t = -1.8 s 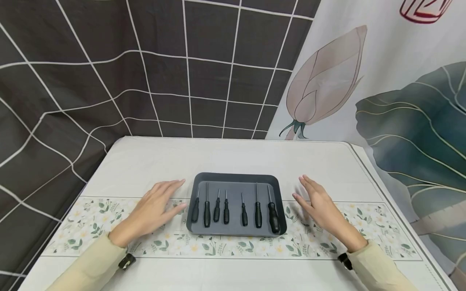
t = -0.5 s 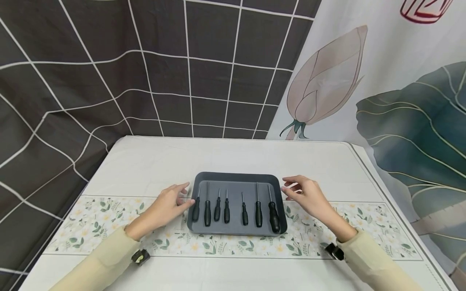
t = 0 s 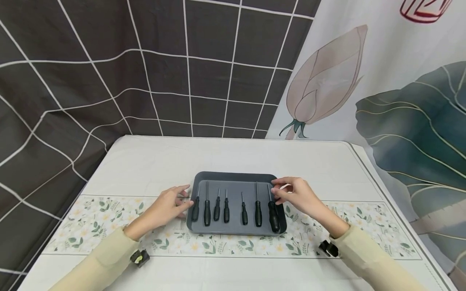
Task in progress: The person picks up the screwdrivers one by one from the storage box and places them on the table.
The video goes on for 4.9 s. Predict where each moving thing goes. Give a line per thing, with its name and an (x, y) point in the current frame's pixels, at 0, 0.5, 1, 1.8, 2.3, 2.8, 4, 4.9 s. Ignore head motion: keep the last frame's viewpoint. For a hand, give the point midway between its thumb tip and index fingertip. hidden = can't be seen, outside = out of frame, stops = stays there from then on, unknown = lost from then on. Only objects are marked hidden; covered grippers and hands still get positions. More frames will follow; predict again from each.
right hand: (276, 187) (265, 192) (256, 198) (237, 204) (229, 206) (227, 206) (229, 210) (233, 202)

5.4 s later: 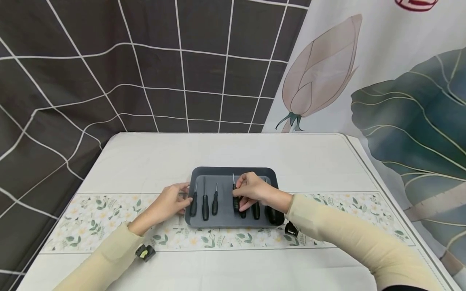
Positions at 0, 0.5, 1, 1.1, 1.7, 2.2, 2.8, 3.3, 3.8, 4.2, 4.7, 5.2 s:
small black-handled screwdriver: (235, 196) (242, 194) (249, 193) (251, 193) (261, 190) (273, 190) (286, 186) (288, 190) (290, 193) (292, 193) stops
right hand: (237, 192) (243, 192) (251, 190) (252, 190) (263, 186) (276, 185) (288, 183) (291, 187) (293, 190) (294, 191) (293, 193) (293, 195)

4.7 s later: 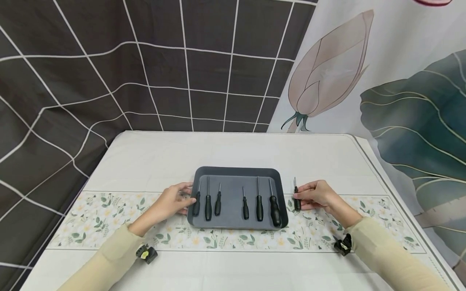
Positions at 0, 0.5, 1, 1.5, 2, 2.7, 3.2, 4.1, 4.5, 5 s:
right hand: (298, 195) (297, 197) (298, 195) (299, 193) (300, 188) (291, 185) (270, 188) (242, 195) (233, 197) (220, 200)

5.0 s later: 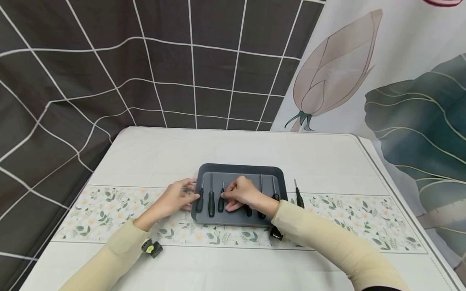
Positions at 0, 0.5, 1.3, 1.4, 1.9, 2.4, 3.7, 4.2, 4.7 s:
small black-handled screwdriver: (221, 200) (221, 200) (221, 199) (221, 199) (225, 198) (226, 198) (241, 191) (248, 190) (257, 189)
right hand: (224, 197) (223, 198) (222, 197) (222, 198) (224, 198) (227, 195) (243, 187) (250, 185) (260, 185)

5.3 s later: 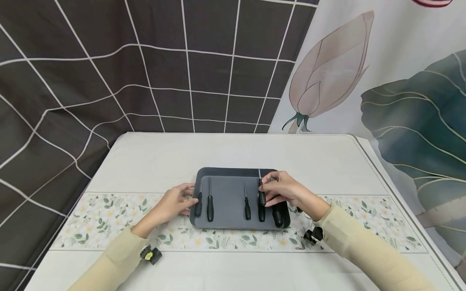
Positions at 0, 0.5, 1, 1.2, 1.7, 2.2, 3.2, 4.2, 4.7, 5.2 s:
small black-handled screwdriver: (261, 192) (268, 190) (274, 190) (279, 189) (287, 189) (295, 189) (310, 192) (313, 195) stops
right hand: (265, 186) (270, 186) (277, 187) (281, 186) (290, 184) (300, 186) (313, 188) (314, 192) stops

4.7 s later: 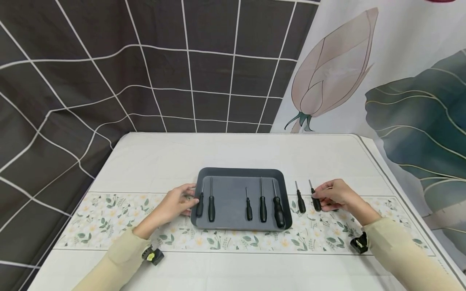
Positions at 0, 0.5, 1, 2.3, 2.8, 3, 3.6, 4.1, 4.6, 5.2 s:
right hand: (317, 195) (318, 195) (314, 187) (274, 189) (260, 197) (255, 200) (236, 206) (224, 207) (215, 206) (211, 205)

